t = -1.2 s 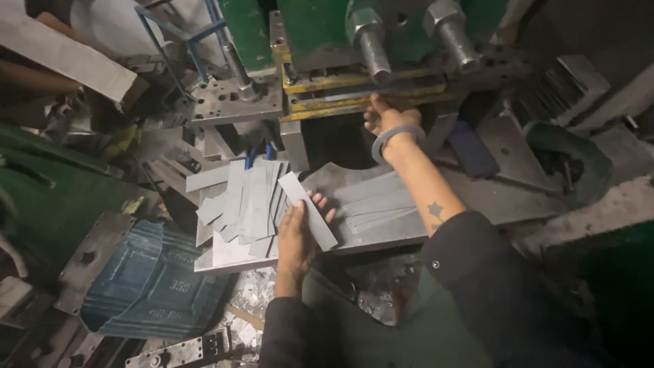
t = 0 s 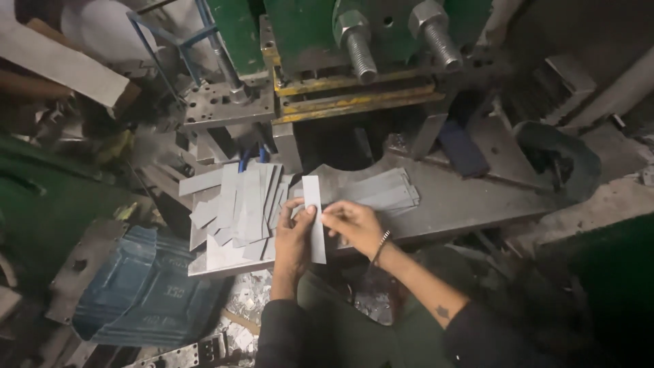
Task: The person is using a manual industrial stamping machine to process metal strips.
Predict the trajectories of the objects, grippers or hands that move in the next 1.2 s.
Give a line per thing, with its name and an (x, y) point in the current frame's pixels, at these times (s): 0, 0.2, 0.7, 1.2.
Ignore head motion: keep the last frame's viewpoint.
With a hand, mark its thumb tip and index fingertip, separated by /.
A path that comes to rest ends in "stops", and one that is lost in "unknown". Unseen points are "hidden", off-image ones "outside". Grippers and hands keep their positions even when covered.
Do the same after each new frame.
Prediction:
flat gray metal strip: (314, 219) (316, 205) (355, 278) hidden
left hand: (309, 208)/(306, 200) (298, 204)/(302, 196) (311, 213)/(305, 194) (295, 210)/(292, 197)
right hand: (328, 213)/(328, 214) (337, 181)/(337, 181) (337, 212)/(337, 209) (361, 242)/(360, 238)

